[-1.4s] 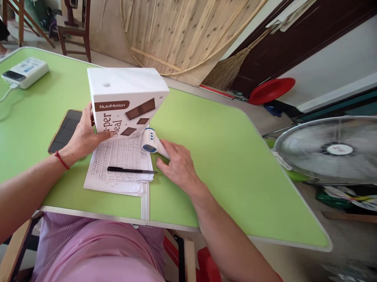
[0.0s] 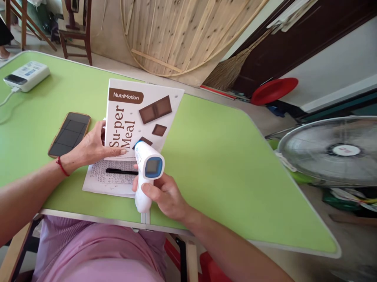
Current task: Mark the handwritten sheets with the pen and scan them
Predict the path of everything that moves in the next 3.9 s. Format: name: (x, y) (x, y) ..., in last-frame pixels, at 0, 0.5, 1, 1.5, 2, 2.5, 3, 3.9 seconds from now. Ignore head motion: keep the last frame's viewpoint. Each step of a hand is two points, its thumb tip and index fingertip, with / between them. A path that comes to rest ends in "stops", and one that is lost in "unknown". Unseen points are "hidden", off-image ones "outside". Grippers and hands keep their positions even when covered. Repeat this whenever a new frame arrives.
white and blue handheld scanner gun: (148, 171) (148, 170) (148, 171) (149, 171) (149, 171) (149, 171) (149, 171) (156, 166)
right hand: (139, 186)/(139, 184) (138, 185)/(135, 182) (139, 185)/(136, 186) (139, 185)/(137, 185) (139, 185)/(137, 185) (139, 185)/(137, 184) (138, 186)/(137, 184) (148, 178)/(148, 177)

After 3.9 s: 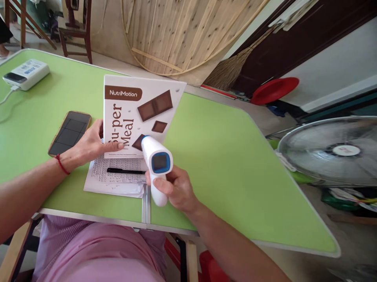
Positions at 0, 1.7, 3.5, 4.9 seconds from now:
white NutriMotion Super Meal box: (139, 115) (130, 110) hidden (129, 109)
white and blue handheld scanner gun: (157, 166) (157, 146) (161, 145) (161, 145)
black pen: (129, 172) (129, 172) (195, 169) (177, 163)
left hand: (128, 147)/(119, 126) (116, 148)/(112, 122) unknown
right hand: (149, 178)/(149, 176) (158, 152)/(157, 140) (155, 160)/(157, 159) (151, 159)/(151, 161)

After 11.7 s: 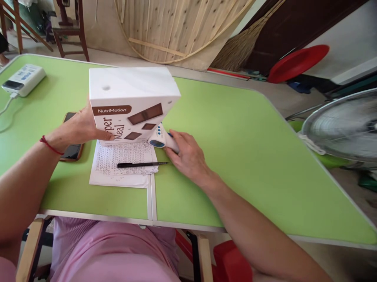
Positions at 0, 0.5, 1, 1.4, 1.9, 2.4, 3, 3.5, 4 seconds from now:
white NutriMotion Super Meal box: (132, 106) (149, 110) (150, 113) (151, 113) (151, 112) stops
white and blue handheld scanner gun: (165, 139) (175, 167) (165, 164) (165, 164) (164, 164) (164, 164) (164, 164) stops
left hand: (117, 139)/(120, 115) (138, 128)/(131, 118) (139, 147)/(133, 128) (140, 148)/(136, 128) (138, 148)/(131, 125) (138, 149)/(130, 123) (139, 147)/(133, 122) (137, 137)/(122, 124) (138, 135)/(126, 118)
right hand: (164, 146)/(165, 131) (165, 181)/(163, 181) (156, 177)/(158, 178) (157, 177)/(156, 180) (154, 178)/(156, 180) (156, 178)/(155, 181) (156, 178)/(154, 179) (154, 179)/(152, 176) (155, 178)/(153, 174)

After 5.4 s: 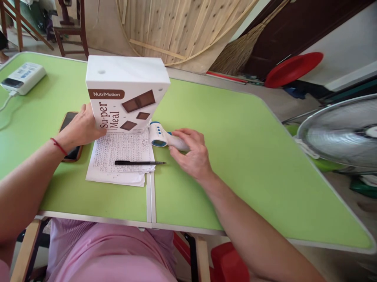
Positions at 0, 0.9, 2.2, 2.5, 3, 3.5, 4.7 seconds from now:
black pen: hidden (204, 154) (180, 161) (180, 160) (181, 160) (181, 160) (185, 159)
right hand: (169, 145)/(168, 136) (165, 152)/(168, 151) (154, 156)/(155, 159) (154, 156)/(155, 159) (155, 156)/(156, 159) (156, 156)/(156, 159) (159, 155)/(160, 158)

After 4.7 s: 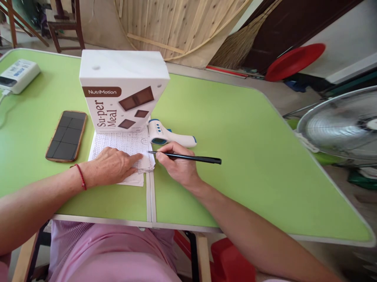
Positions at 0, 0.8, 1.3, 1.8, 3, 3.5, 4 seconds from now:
white NutriMotion Super Meal box: (123, 90) (123, 90) (123, 90) (123, 90) (123, 91) (123, 90) (128, 82)
white and blue handheld scanner gun: (167, 136) (167, 136) (167, 136) (167, 136) (167, 136) (163, 135) (190, 138)
black pen: (185, 157) (183, 156) (183, 156) (183, 157) (138, 164) (140, 167) (140, 167)
left hand: (132, 168)/(136, 157) (131, 169)/(135, 158) (132, 169)/(136, 158) (132, 168)/(136, 157) (122, 114)/(109, 96) (114, 126)/(110, 108) (122, 120)/(111, 105)
right hand: (158, 153)/(159, 156) (157, 153)/(158, 156) (156, 153)/(158, 156) (156, 153)/(158, 156) (149, 165)/(143, 162) (167, 145)/(164, 129) (171, 158)/(174, 146)

